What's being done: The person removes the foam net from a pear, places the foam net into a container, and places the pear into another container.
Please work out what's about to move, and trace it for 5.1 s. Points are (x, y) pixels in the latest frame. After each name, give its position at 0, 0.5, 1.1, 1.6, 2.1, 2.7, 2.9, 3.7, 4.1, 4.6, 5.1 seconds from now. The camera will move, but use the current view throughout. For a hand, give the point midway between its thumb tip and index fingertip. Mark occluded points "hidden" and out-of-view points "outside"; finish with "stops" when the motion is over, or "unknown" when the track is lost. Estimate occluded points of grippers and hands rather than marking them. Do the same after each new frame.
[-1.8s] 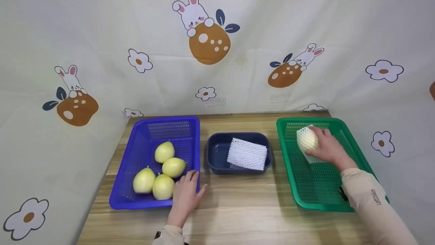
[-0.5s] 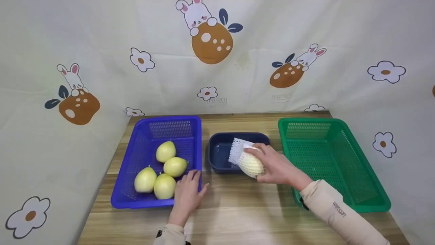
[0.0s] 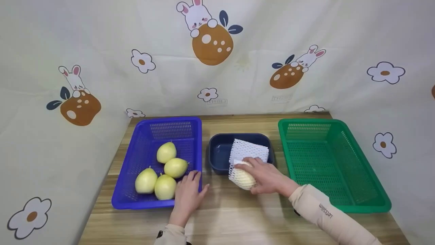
yellow pear: (244, 177) (243, 183) (242, 189) (242, 191) (246, 191) stops
white foam net: (243, 176) (241, 182) (240, 188) (242, 190) (245, 190) (247, 190) (247, 190) (251, 192) stops
left hand: (202, 180) (202, 180) (227, 184) (234, 191) (238, 193) (237, 191) (236, 189) (239, 191) stops
right hand: (241, 179) (239, 187) (239, 193) (240, 193) (242, 194) (248, 195) (250, 195) (251, 195) (252, 195) (253, 194) (249, 195)

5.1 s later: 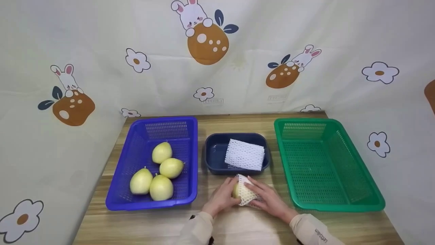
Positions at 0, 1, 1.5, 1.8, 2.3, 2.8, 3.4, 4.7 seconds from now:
yellow pear: (243, 191) (242, 189) (237, 186) (233, 183) (217, 168) (197, 147) (170, 140) (160, 155)
white foam net: (248, 191) (249, 190) (252, 187) (251, 185) (255, 161) (250, 135) (246, 128) (236, 135)
left hand: (237, 190) (237, 192) (235, 189) (231, 186) (216, 169) (196, 149) (168, 141) (156, 156)
right hand: (245, 195) (249, 192) (256, 189) (255, 188) (259, 166) (257, 140) (250, 132) (239, 140)

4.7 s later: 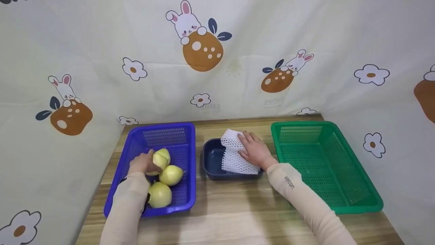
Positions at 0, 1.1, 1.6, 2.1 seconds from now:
white foam net: (233, 140) (233, 150) (234, 150) hidden
right hand: (236, 144) (229, 156) (229, 158) unknown

